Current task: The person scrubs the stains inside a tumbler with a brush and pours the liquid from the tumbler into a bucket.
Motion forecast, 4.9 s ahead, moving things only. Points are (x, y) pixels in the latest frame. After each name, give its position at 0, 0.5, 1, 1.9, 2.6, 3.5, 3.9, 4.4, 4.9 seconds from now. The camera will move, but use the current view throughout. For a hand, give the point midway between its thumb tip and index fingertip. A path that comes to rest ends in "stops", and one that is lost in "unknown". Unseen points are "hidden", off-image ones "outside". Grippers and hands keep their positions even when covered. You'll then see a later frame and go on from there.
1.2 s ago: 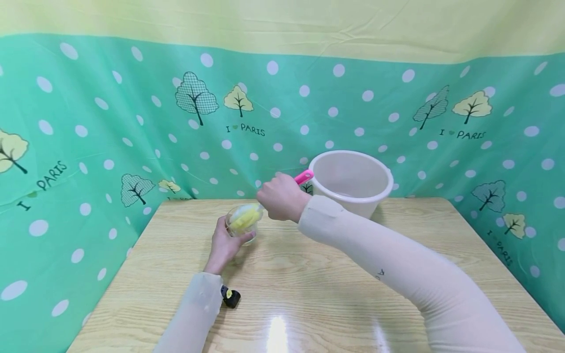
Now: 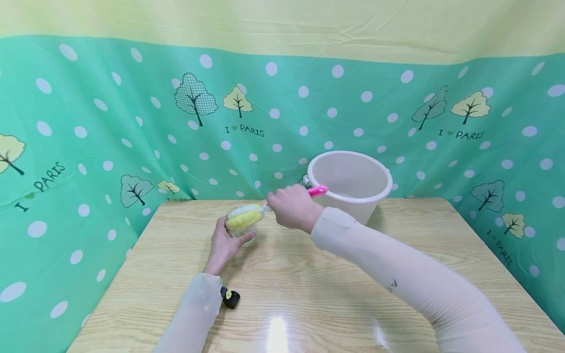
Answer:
sponge brush with pink handle: (277, 206) (278, 207) (277, 206) (278, 207) (279, 207) (284, 213) (285, 215) stops
right hand: (277, 208) (277, 209) (275, 209) (274, 209) (275, 209) (285, 215) (285, 219) (282, 221) (281, 222)

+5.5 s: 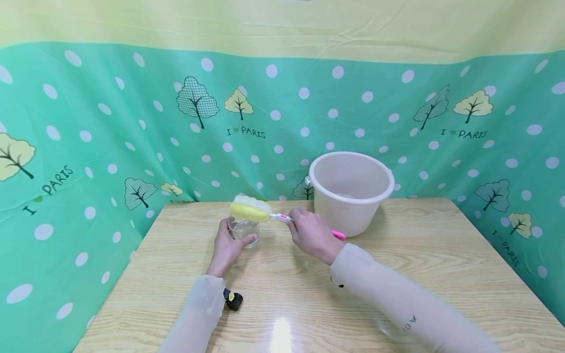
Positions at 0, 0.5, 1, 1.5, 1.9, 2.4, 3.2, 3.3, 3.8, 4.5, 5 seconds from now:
sponge brush with pink handle: (288, 220) (289, 222) (298, 224) (305, 226) (311, 230) (313, 235) (312, 243) (312, 244) (310, 246) stops
right hand: (284, 224) (288, 226) (296, 229) (302, 232) (307, 235) (310, 241) (307, 248) (307, 248) (306, 251) stops

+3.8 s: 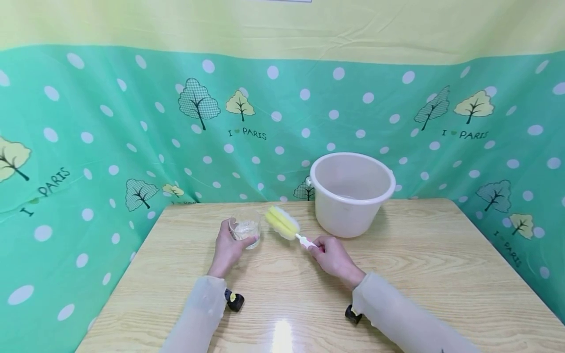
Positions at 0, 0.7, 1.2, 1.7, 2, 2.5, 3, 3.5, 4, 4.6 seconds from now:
sponge brush with pink handle: (312, 247) (310, 249) (310, 251) (310, 252) (309, 254) (307, 257) stops
right hand: (307, 252) (306, 254) (307, 256) (308, 253) (308, 258) (306, 261) (306, 262) (308, 256) (316, 240) (325, 231)

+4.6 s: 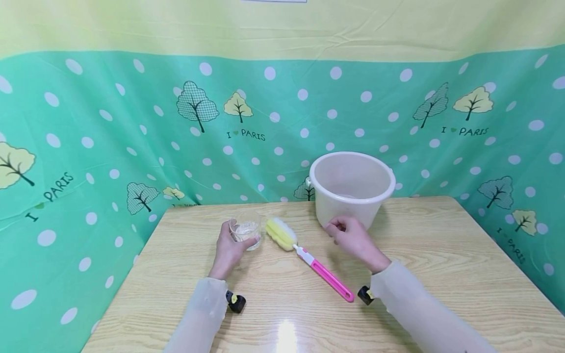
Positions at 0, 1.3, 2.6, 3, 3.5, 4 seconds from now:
right hand: (325, 231) (351, 221) (374, 205) (375, 202) (378, 197) (377, 196)

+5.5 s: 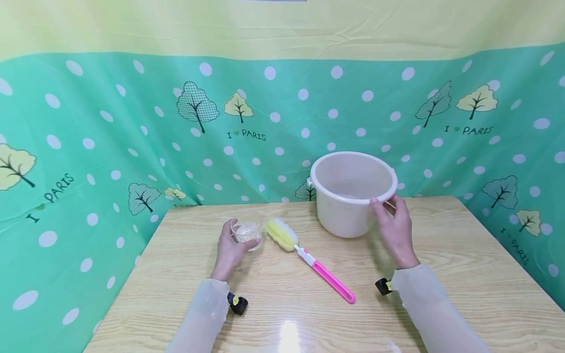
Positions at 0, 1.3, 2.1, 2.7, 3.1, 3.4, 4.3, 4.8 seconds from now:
clear glass tumbler: (247, 233) (246, 230) (249, 226) (254, 219) (261, 215) (266, 212) (285, 209) (293, 208)
left hand: (242, 230) (241, 228) (245, 225) (249, 221) (257, 216) (263, 213) (281, 210) (290, 208)

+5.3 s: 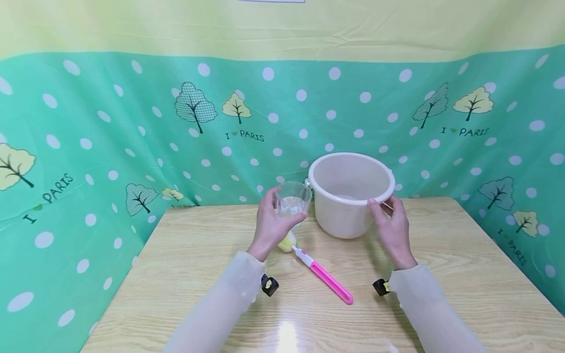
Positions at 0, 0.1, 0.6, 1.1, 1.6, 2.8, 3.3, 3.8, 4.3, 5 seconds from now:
clear glass tumbler: (293, 201) (294, 199) (293, 188) (297, 183) (300, 180) (305, 178) (307, 177) (309, 177) stops
left hand: (290, 201) (290, 198) (291, 189) (296, 183) (299, 180) (305, 177) stops

